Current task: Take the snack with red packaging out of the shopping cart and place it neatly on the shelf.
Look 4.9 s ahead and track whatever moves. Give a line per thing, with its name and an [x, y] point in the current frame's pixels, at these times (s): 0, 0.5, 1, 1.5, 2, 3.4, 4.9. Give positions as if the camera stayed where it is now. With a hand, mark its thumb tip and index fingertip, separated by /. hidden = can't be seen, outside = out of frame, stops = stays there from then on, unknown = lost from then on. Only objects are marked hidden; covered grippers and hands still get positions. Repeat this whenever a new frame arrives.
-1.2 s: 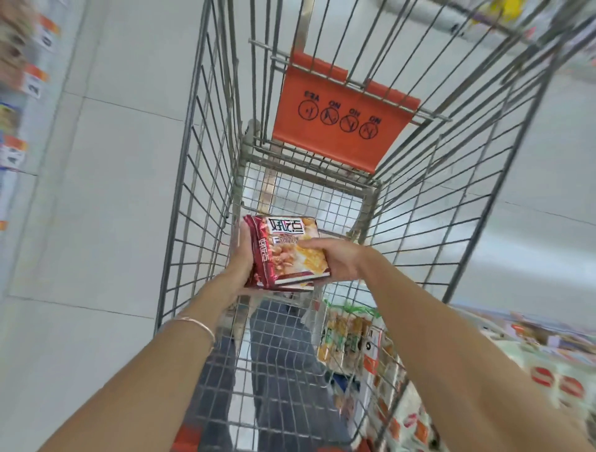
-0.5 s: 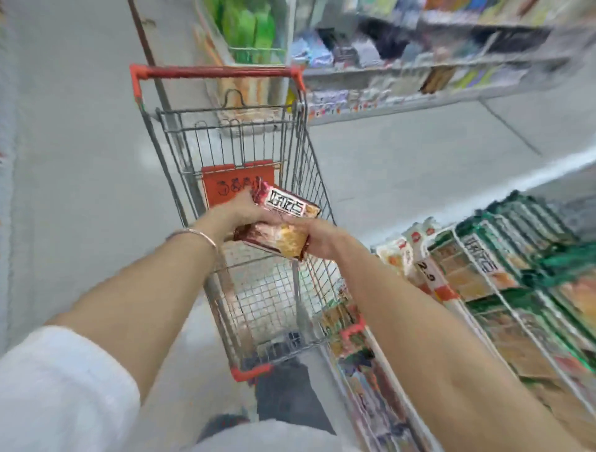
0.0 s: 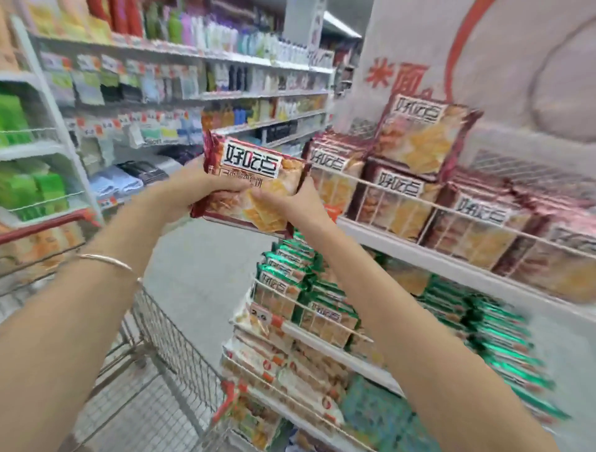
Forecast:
bunch of red biscuit packs: [251, 185] [590, 83] [498, 154] [495, 149] [513, 138] [495, 151] [500, 140]
left hand: [255, 195]/[249, 180] [577, 93]/[565, 41] [482, 147]/[505, 92] [518, 118]/[509, 88] [427, 145]/[410, 117] [495, 156]/[511, 107] [389, 163]/[380, 101]
right hand: [242, 189]/[278, 174] [587, 93]/outside [500, 173]/[512, 159] [493, 158]/[535, 141] [431, 158]/[477, 94] [523, 132]/[539, 117] [464, 173]/[480, 142]

